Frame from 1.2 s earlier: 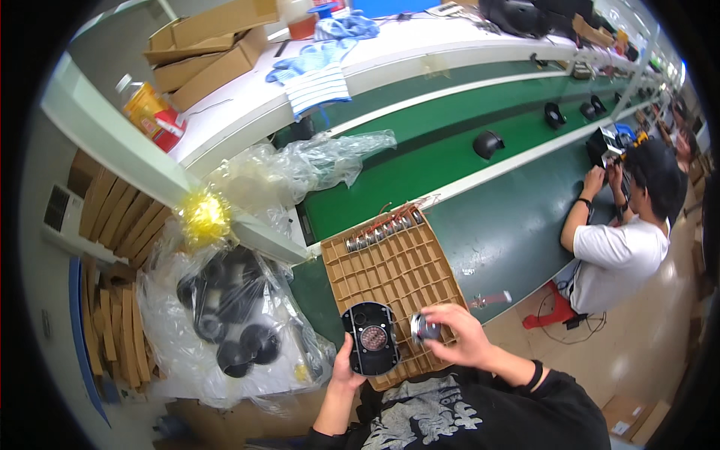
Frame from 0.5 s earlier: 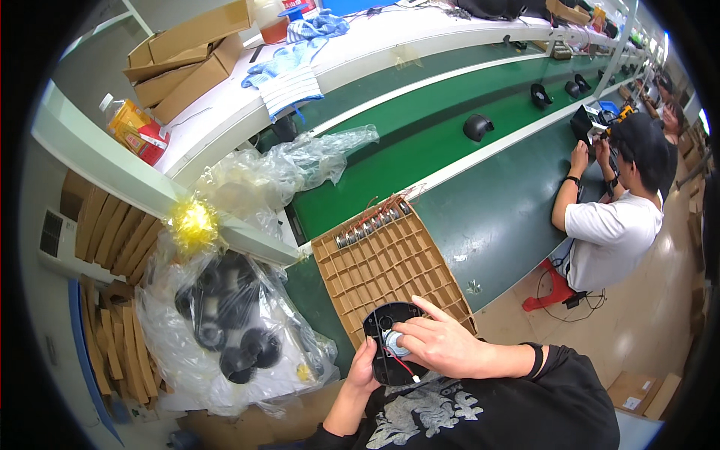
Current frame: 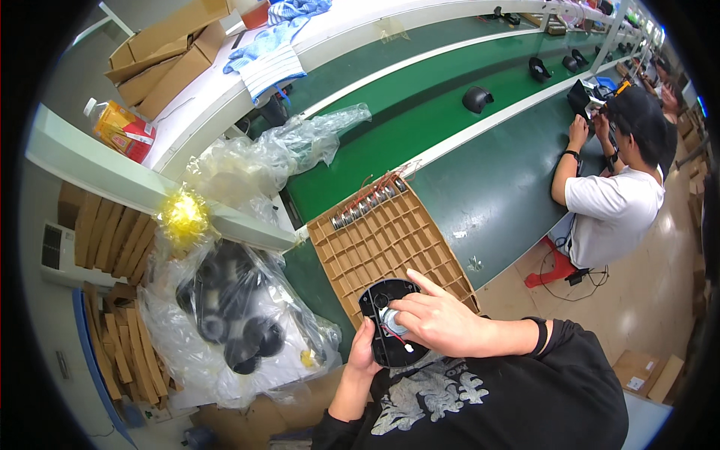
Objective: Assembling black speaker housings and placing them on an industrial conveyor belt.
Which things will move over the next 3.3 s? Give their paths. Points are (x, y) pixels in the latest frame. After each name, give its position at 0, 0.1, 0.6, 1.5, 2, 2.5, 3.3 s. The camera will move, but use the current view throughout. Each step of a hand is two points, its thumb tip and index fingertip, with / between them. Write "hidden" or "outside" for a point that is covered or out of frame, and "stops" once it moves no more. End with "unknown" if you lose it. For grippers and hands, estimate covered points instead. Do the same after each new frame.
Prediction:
black speaker housing: (393, 323) (393, 321) (384, 309) (403, 330) (455, 187) (487, 179) (488, 190)
small round speaker driver with wires: (396, 322) (396, 320) (424, 325) (407, 330) (453, 189) (487, 181) (487, 192)
black speaker housing: (263, 335) (263, 335) (263, 335) (263, 335) (263, 335) (263, 345) (344, 332)
left hand: (363, 316)/(388, 302) (362, 316)/(388, 302) (353, 313)/(375, 305) (379, 305)/(409, 303) (295, 342)/(293, 338) (281, 349)/(261, 343) (311, 338)/(312, 328)
right hand: (410, 334)/(404, 320) (410, 333)/(405, 319) (389, 343)/(386, 325) (415, 296)/(416, 292) (473, 185)/(470, 189) (503, 188)/(501, 192) (378, 347)/(368, 319)

